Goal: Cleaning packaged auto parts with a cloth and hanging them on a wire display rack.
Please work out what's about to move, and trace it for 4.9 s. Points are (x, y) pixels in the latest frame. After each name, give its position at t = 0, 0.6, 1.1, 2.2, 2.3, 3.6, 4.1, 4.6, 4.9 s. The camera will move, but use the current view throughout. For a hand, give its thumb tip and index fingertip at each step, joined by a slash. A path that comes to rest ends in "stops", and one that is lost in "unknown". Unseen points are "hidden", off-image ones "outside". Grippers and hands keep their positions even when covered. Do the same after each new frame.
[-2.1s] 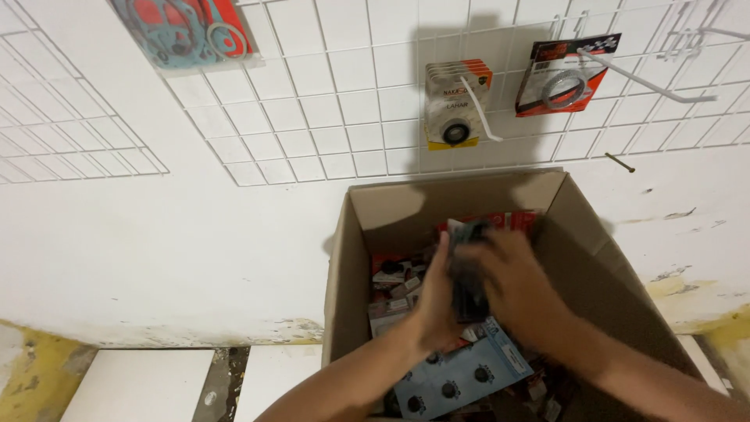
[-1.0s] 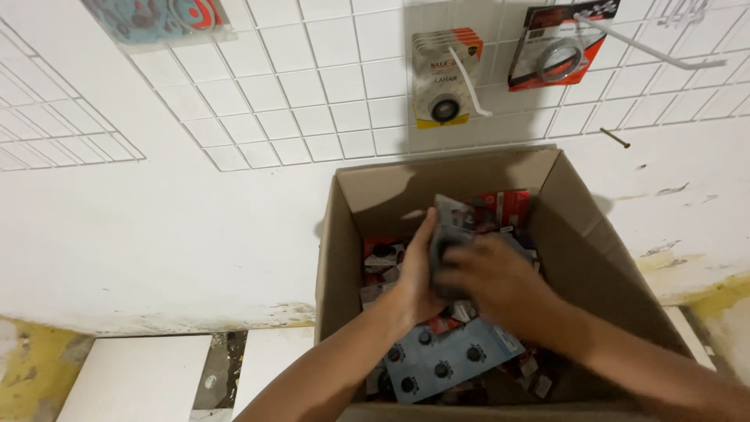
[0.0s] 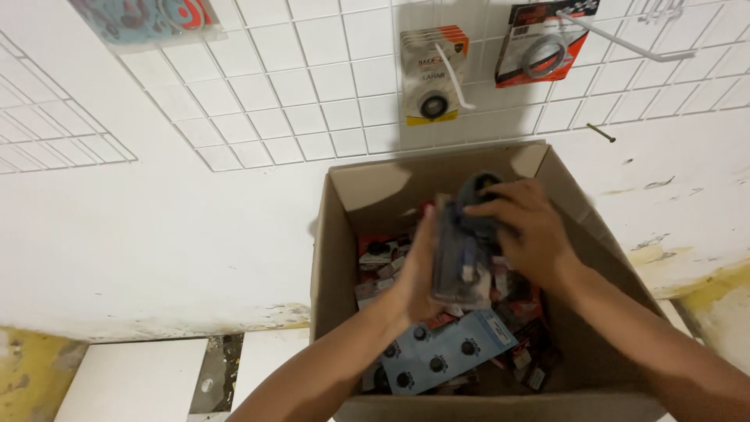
clear blister pack with bulb on dark blue card: (462, 253) (455, 237) (435, 238) (450, 237) (453, 257) (446, 245) (441, 245) (444, 249) (451, 258)
gray and yellow cloth: (483, 209) (504, 252) (462, 259) (465, 259) (462, 220) (481, 207) (471, 227) (444, 269) (472, 217)
left hand: (437, 203)/(483, 225) (453, 192)/(458, 207) (422, 202)/(433, 193) (420, 190)/(457, 214) (434, 197)/(460, 223) (413, 196)/(458, 214) (414, 199)/(452, 217) (428, 199)/(462, 222) (436, 208)/(465, 229)
right hand: (496, 216)/(468, 210) (469, 209)/(475, 190) (459, 266)/(448, 234) (458, 282)/(428, 271) (470, 242)/(440, 223) (498, 235)/(468, 213) (492, 253)/(460, 231) (455, 279)/(431, 261) (473, 238)/(451, 217)

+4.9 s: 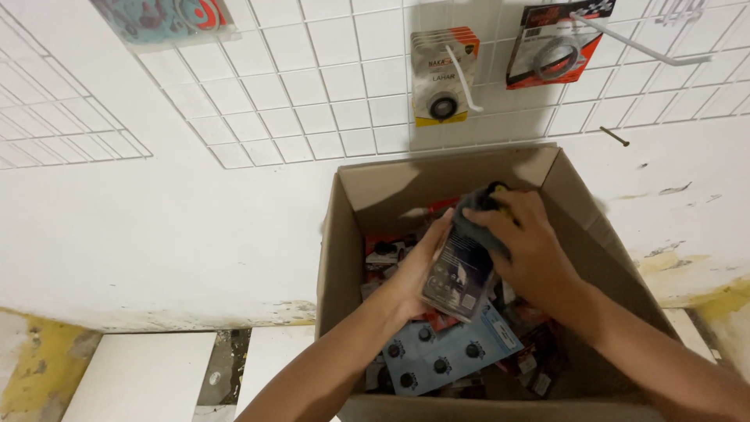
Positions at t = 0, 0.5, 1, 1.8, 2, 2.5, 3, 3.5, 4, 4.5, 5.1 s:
clear blister pack with bulb on dark blue card: (462, 260) (461, 260) (465, 253) (470, 266) (464, 268) (472, 268) (479, 259) (472, 254) (420, 224) (442, 232) (467, 263)
gray and yellow cloth: (484, 219) (475, 235) (457, 263) (476, 245) (478, 226) (505, 218) (526, 223) (521, 227) (471, 247) (465, 277) (482, 223)
left hand: (448, 209)/(476, 231) (452, 203)/(484, 230) (454, 212)/(483, 233) (461, 221)/(495, 249) (465, 217)/(493, 247) (488, 226)/(484, 225) (479, 226)/(475, 208) (460, 216)/(475, 210) (388, 200)/(400, 186) (392, 191)/(409, 194) (437, 194)/(452, 207)
right hand: (485, 240)/(463, 218) (477, 259)/(462, 232) (473, 284)/(458, 250) (477, 264)/(452, 244) (474, 245)/(449, 227) (480, 217)/(483, 196) (498, 197)/(517, 177) (491, 209)/(511, 200) (471, 272)/(455, 241) (452, 289)/(437, 257) (484, 230)/(450, 220)

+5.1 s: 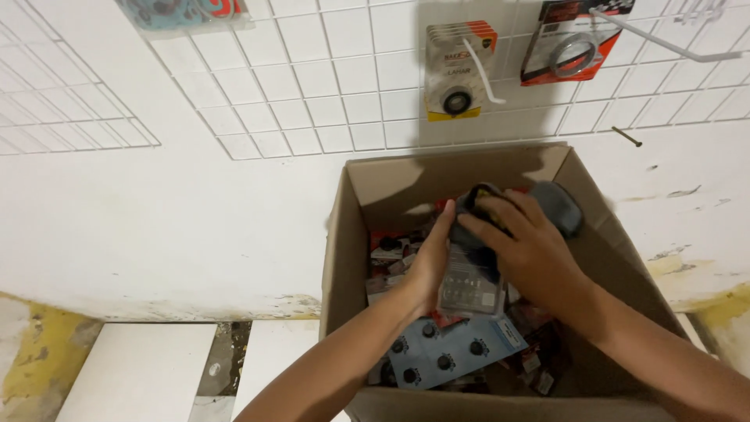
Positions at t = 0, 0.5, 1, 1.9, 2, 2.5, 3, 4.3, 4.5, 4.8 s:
clear blister pack with bulb on dark blue card: (471, 263) (462, 262) (460, 257) (451, 252) (436, 245) (476, 224) (458, 218) (457, 227) (460, 233) (439, 226)
gray and yellow cloth: (487, 223) (479, 229) (480, 245) (472, 253) (463, 292) (509, 241) (561, 202) (499, 225) (495, 227) (491, 241)
left hand: (443, 192)/(457, 206) (435, 197)/(465, 210) (429, 185)/(462, 212) (425, 183)/(443, 209) (402, 185)/(432, 198) (460, 207)/(447, 187) (457, 218)/(446, 188) (435, 196)/(418, 188) (416, 203)/(431, 194) (393, 203)/(414, 190)
right hand: (489, 229)/(455, 219) (484, 253)/(458, 237) (495, 265)/(464, 252) (503, 275)/(465, 250) (491, 297)/(450, 274) (467, 255)/(483, 198) (555, 203)/(573, 165) (506, 236)/(480, 216) (507, 239)/(486, 212) (488, 251)/(478, 231)

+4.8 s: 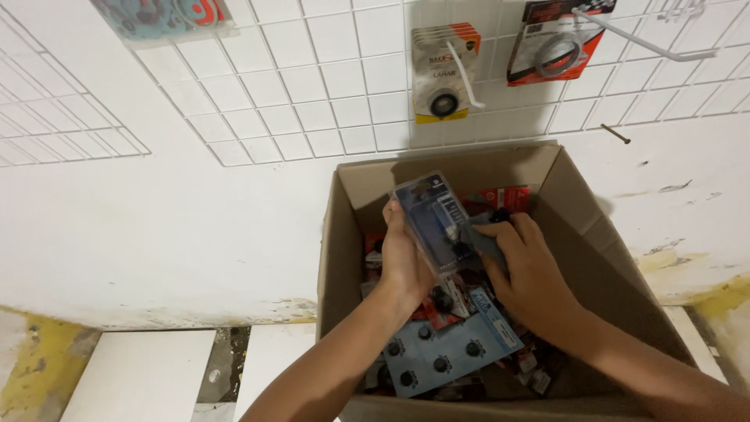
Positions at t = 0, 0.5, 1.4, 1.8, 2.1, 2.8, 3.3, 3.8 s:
clear blister pack with bulb on dark blue card: (437, 225) (469, 249) (471, 255) (437, 224) (442, 223) (474, 255) (471, 257) hidden
gray and yellow cloth: (489, 240) (484, 227) (482, 235) (475, 257) (476, 260) (507, 220) (489, 228) (487, 236)
left hand: (391, 203)/(411, 189) (452, 212)/(494, 226) (447, 213)/(484, 225) (388, 188)/(451, 192) (410, 194)/(463, 200) (505, 278)/(492, 251) (498, 276)/(492, 241) (498, 281)/(494, 244)
right hand: (486, 250)/(476, 230) (486, 254)/(468, 228) (483, 258)/(462, 239) (470, 278)/(449, 279) (481, 279)/(461, 275) (507, 240)/(484, 218) (495, 241)/(477, 230) (495, 254)/(470, 244)

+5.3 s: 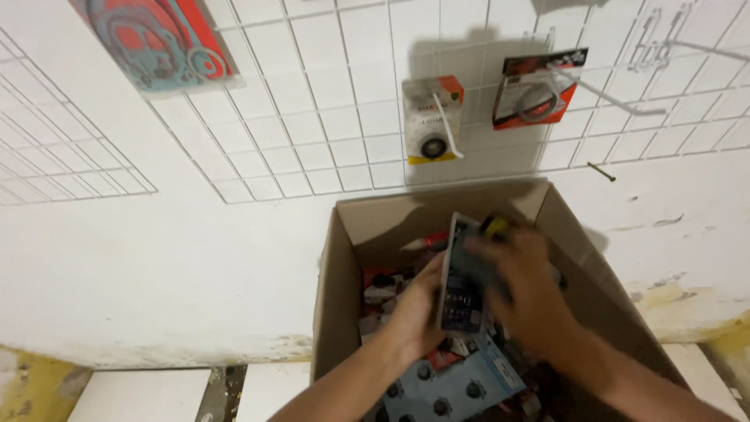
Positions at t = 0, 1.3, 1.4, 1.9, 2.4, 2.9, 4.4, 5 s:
clear blister pack with bulb on dark blue card: (464, 275) (464, 277) (463, 273) (458, 281) (461, 286) (454, 278) (453, 272) (468, 294)
gray and yellow cloth: (486, 252) (477, 299) (451, 321) (476, 273) (491, 254) (488, 274) (462, 306) (490, 258)
left hand: (449, 263)/(469, 246) (445, 251)/(480, 260) (438, 250)/(472, 264) (438, 248)/(472, 263) (444, 251)/(473, 266) (436, 244)/(465, 259) (430, 243)/(459, 255) (453, 254)/(487, 267)
right hand: (487, 294)/(468, 251) (485, 330)/(453, 302) (479, 353)/(439, 323) (482, 307)/(457, 279) (498, 286)/(472, 254) (497, 306)/(466, 280) (485, 327)/(453, 297) (493, 292)/(479, 248)

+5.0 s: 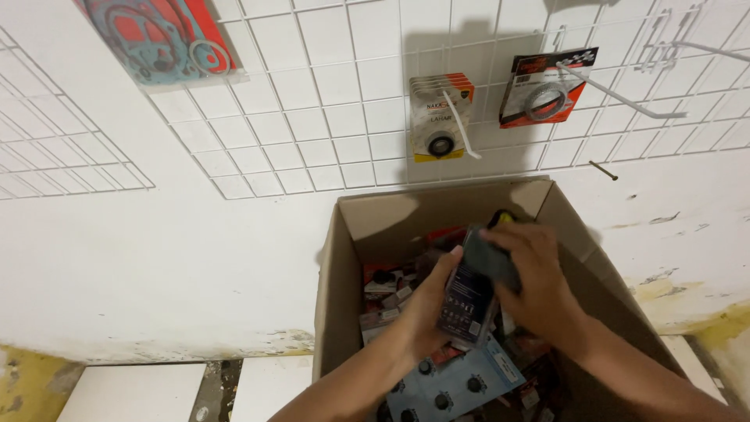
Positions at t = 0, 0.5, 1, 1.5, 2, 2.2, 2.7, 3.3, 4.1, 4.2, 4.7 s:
clear blister pack with bulb on dark blue card: (470, 288) (465, 286) (469, 270) (451, 261) (452, 262) (461, 276) (464, 279) (454, 267) (452, 256) (449, 253) (444, 241)
gray and yellow cloth: (492, 252) (482, 274) (469, 304) (466, 324) (467, 320) (496, 246) (486, 269) (455, 317) (495, 311) (496, 313) (467, 266)
left hand: (455, 248)/(489, 261) (454, 249)/(481, 266) (450, 244)/(483, 265) (429, 233)/(456, 250) (428, 234)/(453, 245) (444, 240)/(472, 252) (449, 241)/(483, 261) (437, 245)/(464, 262) (421, 240)/(417, 231) (417, 236)/(404, 228) (430, 239)/(441, 209)
right hand: (495, 286)/(482, 242) (488, 303)/(470, 265) (482, 327)/(453, 291) (487, 342)/(447, 308) (487, 340)/(449, 306) (498, 279)/(481, 243) (493, 300)/(471, 263) (477, 341)/(438, 308) (484, 279)/(480, 259) (487, 274)/(483, 258) (470, 299)/(465, 252)

